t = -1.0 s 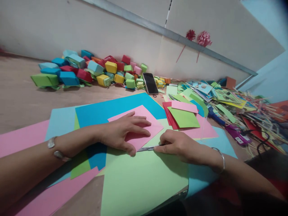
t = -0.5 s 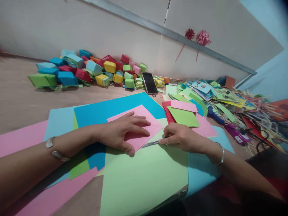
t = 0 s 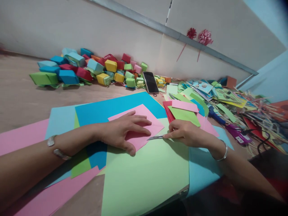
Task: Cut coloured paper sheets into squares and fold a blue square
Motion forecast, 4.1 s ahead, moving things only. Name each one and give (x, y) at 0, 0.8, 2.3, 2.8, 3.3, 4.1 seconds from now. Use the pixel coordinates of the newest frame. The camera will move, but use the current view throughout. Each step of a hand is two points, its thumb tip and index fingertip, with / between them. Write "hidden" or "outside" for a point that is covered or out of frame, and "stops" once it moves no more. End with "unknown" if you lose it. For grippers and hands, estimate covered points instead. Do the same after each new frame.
metal craft knife: (166, 136) (173, 134) (159, 144) (155, 147) (141, 167) (141, 157)
left hand: (138, 158)/(151, 135) (135, 157)/(152, 126) (141, 153)/(152, 126) (136, 162)/(153, 127) (138, 160)/(152, 126) (143, 142)/(153, 127)
right hand: (171, 134)/(164, 139) (181, 132)/(170, 136) (160, 144)/(165, 145) (154, 148)/(165, 148) (147, 170)/(150, 167) (158, 131)/(159, 136)

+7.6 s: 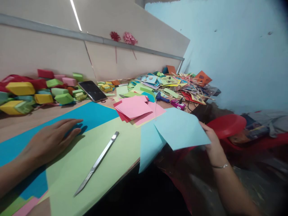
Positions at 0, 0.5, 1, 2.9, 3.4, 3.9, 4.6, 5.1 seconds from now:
light blue paper sheet: (180, 129) (100, 101) (69, 122) hidden (74, 136) (75, 127) (80, 109) (79, 109)
left hand: (82, 130)/(82, 124) (54, 115)/(58, 114) (19, 109)/(41, 109) unknown
right hand: (195, 121)/(194, 121) (105, 64)/(105, 60) (103, 109)/(101, 103) (115, 104)/(100, 94) (106, 118)/(93, 121) (105, 120)/(102, 124) (107, 104)/(118, 109) (109, 103)/(114, 101)

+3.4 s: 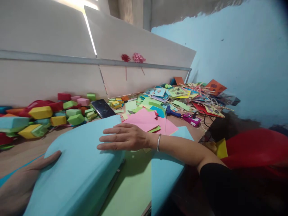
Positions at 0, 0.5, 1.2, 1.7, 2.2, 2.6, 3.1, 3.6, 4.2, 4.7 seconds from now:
metal craft knife: (116, 176) (116, 176) (116, 176) (116, 176) (102, 201) (142, 128) (144, 128) stops
light blue paper sheet: (79, 168) (82, 154) (90, 135) (89, 134) (68, 131) (69, 133) (90, 135) (92, 139) (81, 174) (82, 189)
right hand: (114, 144)/(101, 148) (112, 149)/(110, 152) (116, 127)/(127, 131) (118, 126)/(124, 122) (112, 173)/(119, 174) (144, 125)/(144, 126) (120, 123)/(125, 122) (122, 127)/(128, 127) (112, 142)/(124, 143) (119, 150)/(124, 149)

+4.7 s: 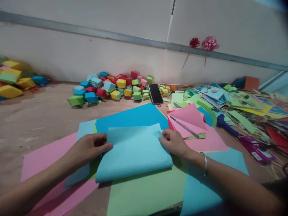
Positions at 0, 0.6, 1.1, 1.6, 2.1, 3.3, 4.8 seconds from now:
light blue paper sheet: (135, 152) (135, 152) (137, 153) (137, 160) (136, 161) (135, 158) (141, 159)
left hand: (115, 144)/(101, 149) (111, 145)/(110, 127) (129, 150)/(129, 150) (144, 171)/(156, 148) (144, 171)/(156, 148) (152, 172)/(161, 177) outside/(115, 207)
right hand: (161, 137)/(166, 140) (161, 139)/(165, 142) (161, 139)/(164, 142) (160, 140)/(160, 128) (161, 143)/(161, 141) (163, 145)/(162, 141) (163, 149)/(162, 139)

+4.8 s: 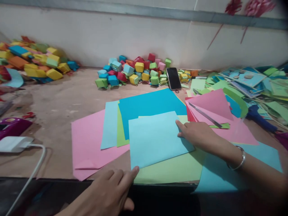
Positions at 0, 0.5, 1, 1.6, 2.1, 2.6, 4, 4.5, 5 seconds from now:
light blue paper sheet: (158, 139) (158, 139) (156, 136) (156, 131) (158, 130) (156, 130) (158, 134) stops
left hand: (124, 193)/(136, 172) (140, 165)/(143, 156) (137, 157)/(145, 156) (128, 153)/(137, 155) (132, 147)/(136, 152) (124, 127)/(124, 120) (141, 147)/(135, 160) stops
right hand: (179, 134)/(178, 124) (180, 133)/(179, 126) (163, 157)/(162, 142) (179, 138)/(173, 142) (174, 132)/(177, 136) (173, 135)/(178, 138) (175, 132)/(173, 135) (171, 134)/(177, 142) (171, 135)/(176, 143)

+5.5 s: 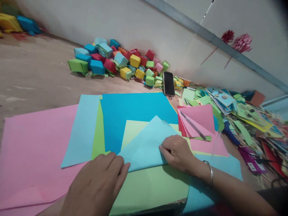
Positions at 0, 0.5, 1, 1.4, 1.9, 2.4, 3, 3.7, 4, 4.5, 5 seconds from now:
light blue paper sheet: (149, 146) (149, 144) (149, 145) (150, 145) (149, 145) (152, 145) (151, 146) (152, 147) (152, 144) (154, 145) (164, 159)
left hand: (126, 165)/(119, 179) (126, 171)/(138, 163) (112, 192)/(138, 169) (143, 198)/(148, 168) (150, 182)/(144, 166) (145, 178)/(150, 161) (119, 203)/(132, 181) (125, 197)/(133, 177) (142, 180)/(143, 159) (143, 180)/(143, 160) (130, 177)/(139, 165)
right hand: (162, 145)/(170, 155) (161, 146)/(169, 156) (161, 147)/(170, 156) (160, 146)/(166, 149) (158, 149)/(157, 157) (177, 147)/(175, 154) (180, 147)/(177, 154) (180, 147)/(177, 153) (182, 147)/(179, 153) (183, 163)/(182, 165) (196, 191)/(188, 162)

